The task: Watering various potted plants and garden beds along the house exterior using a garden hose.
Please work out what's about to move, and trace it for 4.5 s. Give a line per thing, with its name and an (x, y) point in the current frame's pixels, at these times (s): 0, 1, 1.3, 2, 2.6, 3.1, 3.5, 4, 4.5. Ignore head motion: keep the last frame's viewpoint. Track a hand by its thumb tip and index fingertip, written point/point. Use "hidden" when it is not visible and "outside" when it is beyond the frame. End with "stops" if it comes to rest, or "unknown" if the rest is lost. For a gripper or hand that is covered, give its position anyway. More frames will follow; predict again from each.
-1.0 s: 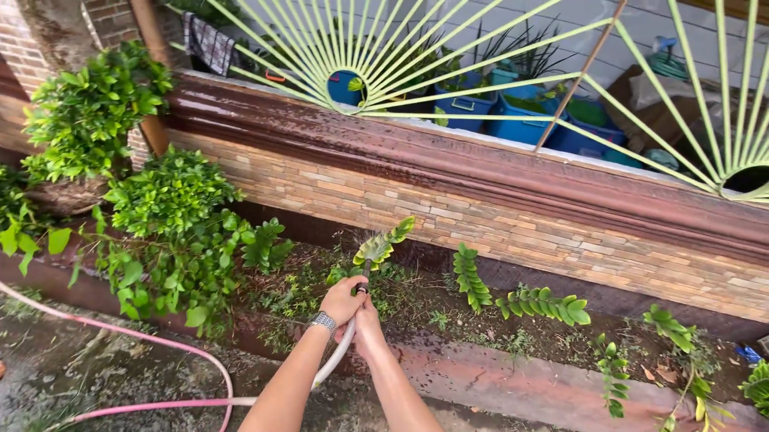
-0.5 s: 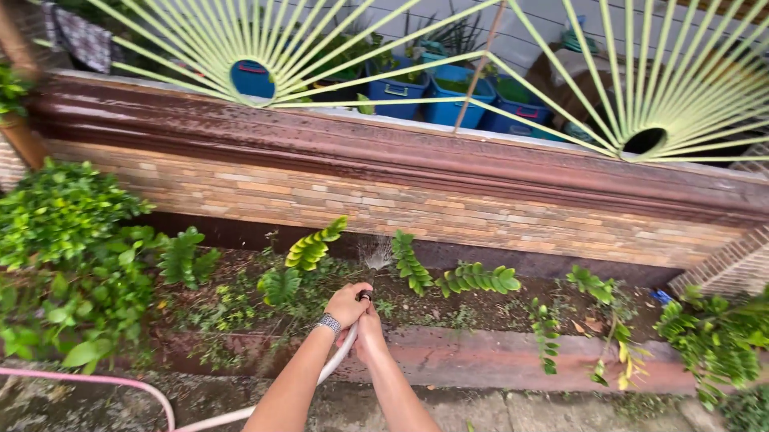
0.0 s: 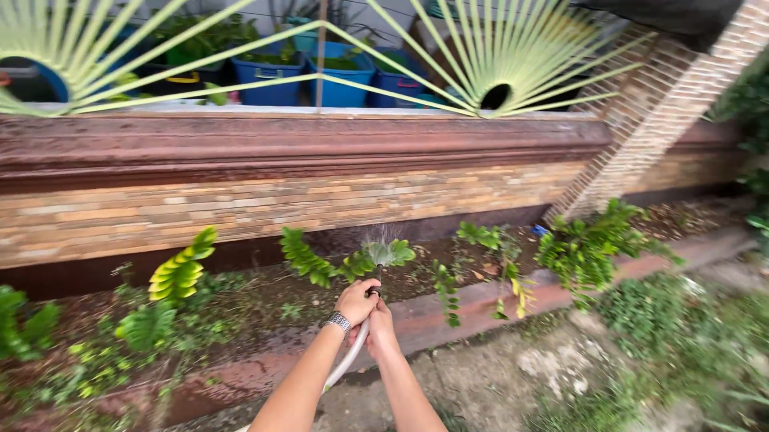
white and pink garden hose with black nozzle: (362, 334) (402, 338) (363, 334) (261, 354) (266, 356) (248, 363) (232, 375) (212, 390) (188, 393)
left hand: (376, 294)/(378, 282) (412, 299)/(414, 285) (372, 295)/(373, 281) (281, 306)/(285, 289) (287, 314)/(290, 299) (269, 318)/(275, 303) (257, 330)/(267, 314) (238, 342)/(249, 325) (218, 343)/(229, 326)
right hand: (371, 298)/(363, 295) (406, 308)/(401, 303) (368, 303)/(365, 296) (269, 316)/(281, 305) (273, 323)/(284, 310) (258, 323)/(269, 311) (243, 336)/(260, 325) (224, 349)/(232, 343) (196, 354)/(206, 345)

